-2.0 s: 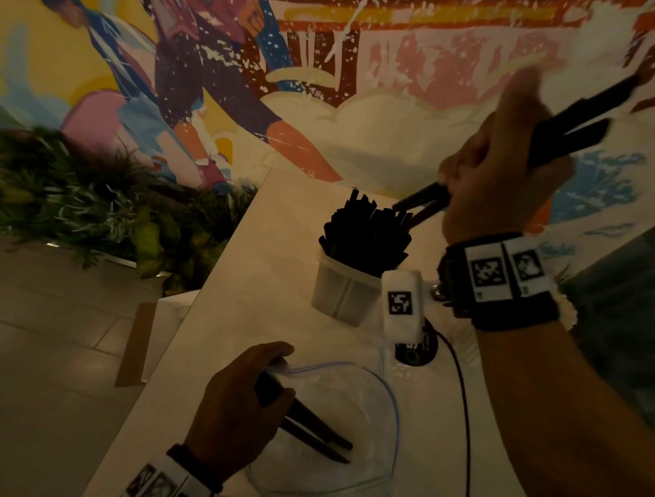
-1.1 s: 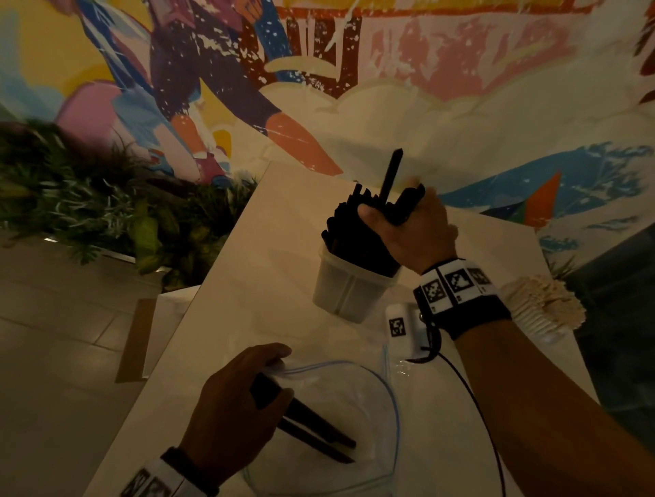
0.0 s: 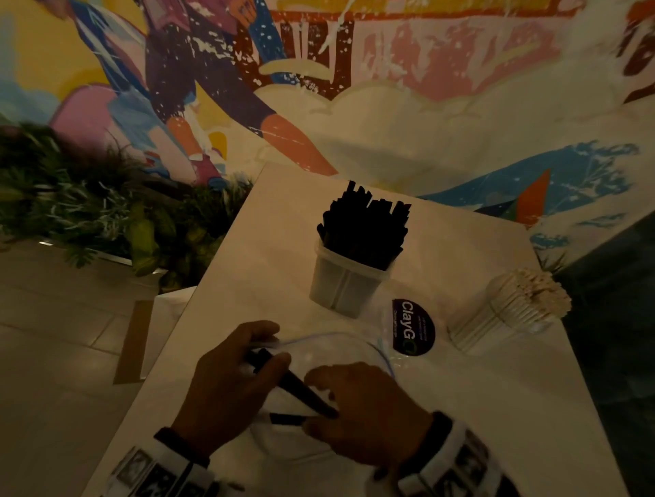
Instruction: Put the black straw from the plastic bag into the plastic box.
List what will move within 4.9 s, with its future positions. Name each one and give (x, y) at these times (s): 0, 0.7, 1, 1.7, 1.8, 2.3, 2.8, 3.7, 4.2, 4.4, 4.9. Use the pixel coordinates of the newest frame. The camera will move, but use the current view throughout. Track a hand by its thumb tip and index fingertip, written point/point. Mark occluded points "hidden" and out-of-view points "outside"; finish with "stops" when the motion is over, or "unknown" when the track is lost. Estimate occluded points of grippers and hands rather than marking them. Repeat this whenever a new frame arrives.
bunch of black straws: (295, 389) (331, 400) (383, 391) (402, 378) (406, 374) (526, 375) outside (441, 472) (389, 470) (419, 479) (465, 485)
clear plastic zip bag: (319, 395) (323, 426) (319, 416) (376, 388) (387, 396) (427, 400) (424, 391) (323, 400) (331, 404) (343, 403) (345, 426)
left hand: (290, 357)/(281, 327) (293, 434)/(302, 334) (304, 393)/(299, 337) (355, 409)/(347, 368) (363, 403)/(354, 380) (389, 381)/(363, 309) (336, 288)/(329, 313) (289, 406)/(257, 435) (272, 428)/(272, 444) (280, 414)/(269, 431) (265, 403)/(268, 403)
right hand: (301, 418)/(301, 380) (312, 398)/(308, 374) (355, 401)/(361, 393) (362, 376)/(362, 371) (370, 365)/(369, 365) (453, 354)/(465, 368) (585, 391)/(578, 399) (399, 473)/(401, 445) (354, 469)/(353, 476) (375, 470)/(388, 484) outside

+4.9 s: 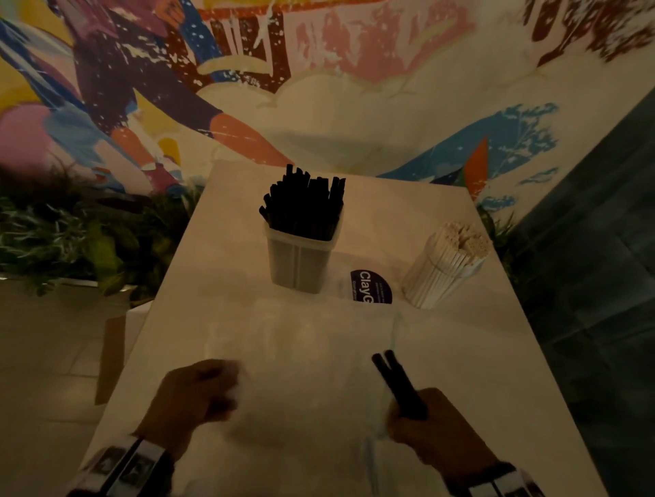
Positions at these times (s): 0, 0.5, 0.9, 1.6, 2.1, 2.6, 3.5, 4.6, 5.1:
bunch of black straws: (411, 405) (509, 413) (445, 354) (376, 343) (396, 369) (412, 358) (363, 126) (356, 152) (306, 174)
clear plastic zip bag: (307, 379) (323, 397) (323, 388) (291, 367) (286, 377) (285, 369) (285, 352) stops
left hand: (232, 373)/(236, 373) (228, 347)/(228, 366) (251, 327)/(240, 350) (231, 312)/(225, 323) (233, 333)/(211, 366) (248, 340)/(195, 325) (301, 234)/(276, 192) (304, 231)/(284, 194) (302, 230)/(282, 194)
right hand: (387, 427)/(403, 435) (464, 405)/(464, 409) (406, 336)/(427, 357) (345, 332)/(360, 339) (361, 365)/(387, 381) (382, 351)/(400, 366) (347, 96)/(334, 134) (329, 133)/(330, 161) (303, 140)/(369, 102)

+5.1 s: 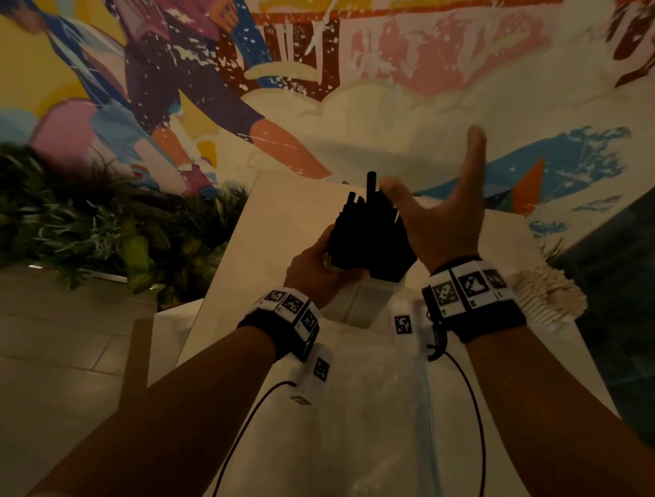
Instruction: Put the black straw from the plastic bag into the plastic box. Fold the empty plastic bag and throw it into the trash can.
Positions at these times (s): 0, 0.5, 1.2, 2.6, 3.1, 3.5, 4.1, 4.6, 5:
clear plastic zip bag: (343, 420) (343, 420) (343, 420) (367, 423) (428, 470) (524, 485) outside (554, 476) (499, 403)
plastic box of black straws: (366, 272) (361, 270) (371, 272) (388, 277) stops
left hand: (368, 269)/(343, 223) (366, 268)/(339, 224) (395, 270)/(376, 206) (313, 318)/(302, 322) (407, 344)/(361, 351) (421, 451)/(391, 384) (454, 368)/(422, 326) (406, 298)/(411, 327) (334, 261)/(341, 277)
right hand: (391, 176)/(471, 134) (336, 225)/(350, 201) (372, 215)/(379, 202) (446, 387)/(448, 377) (516, 412)/(558, 371) (571, 395)/(583, 411) (599, 377)/(600, 395) (637, 386)/(609, 370) (637, 346)/(622, 330)

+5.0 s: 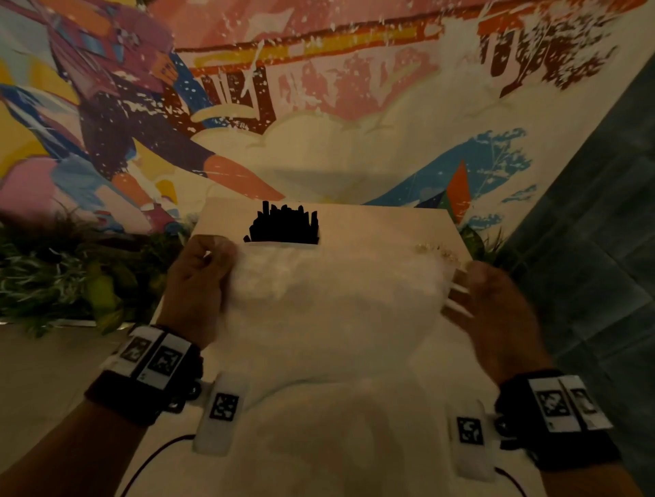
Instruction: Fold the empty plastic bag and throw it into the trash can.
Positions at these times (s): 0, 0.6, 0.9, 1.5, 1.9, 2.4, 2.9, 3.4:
clear plastic zip bag: (333, 318) (335, 353) (354, 343) (354, 369) (363, 382) (358, 325) (354, 351) (373, 406)
left hand: (228, 245)/(228, 253) (257, 276)/(264, 279) (294, 322)/(296, 324) (217, 399)/(224, 407) (267, 347)/(300, 310) (338, 307)/(338, 299) (330, 335)/(330, 311) (325, 349)/(332, 358)
right hand: (461, 277)/(452, 268) (408, 323)/(405, 331) (435, 351)/(415, 336) (455, 340)/(462, 344) (442, 346)/(419, 351) (419, 326)/(413, 326) (378, 341)/(373, 329) (415, 351)/(415, 344)

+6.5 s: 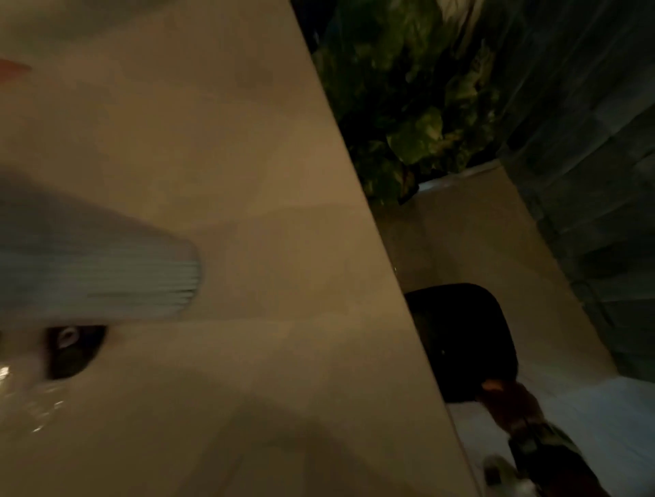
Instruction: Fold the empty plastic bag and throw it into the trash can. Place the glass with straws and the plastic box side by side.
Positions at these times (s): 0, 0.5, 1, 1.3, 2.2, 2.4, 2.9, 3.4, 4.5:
glass of white straws: (97, 261) (97, 261) (97, 261) (84, 242) (52, 84) (40, 52) (26, 1) outside outside

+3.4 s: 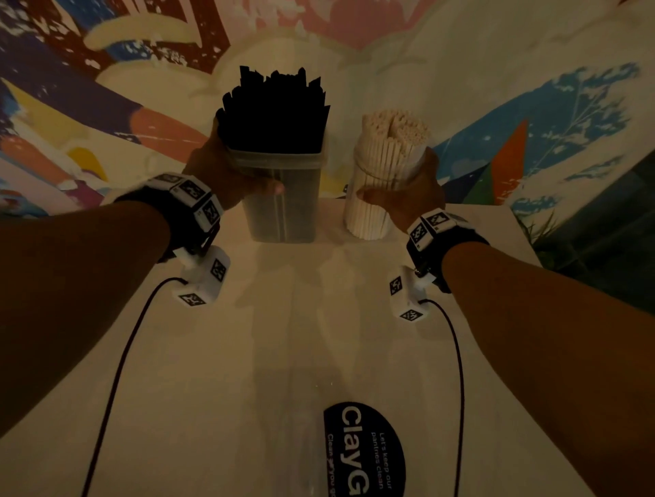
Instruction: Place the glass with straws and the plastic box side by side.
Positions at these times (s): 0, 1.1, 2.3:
left hand: (280, 187)/(242, 120) (274, 175)/(242, 117) (278, 181)/(238, 105)
right hand: (361, 190)/(425, 148) (361, 179)/(417, 140) (358, 182)/(428, 133)

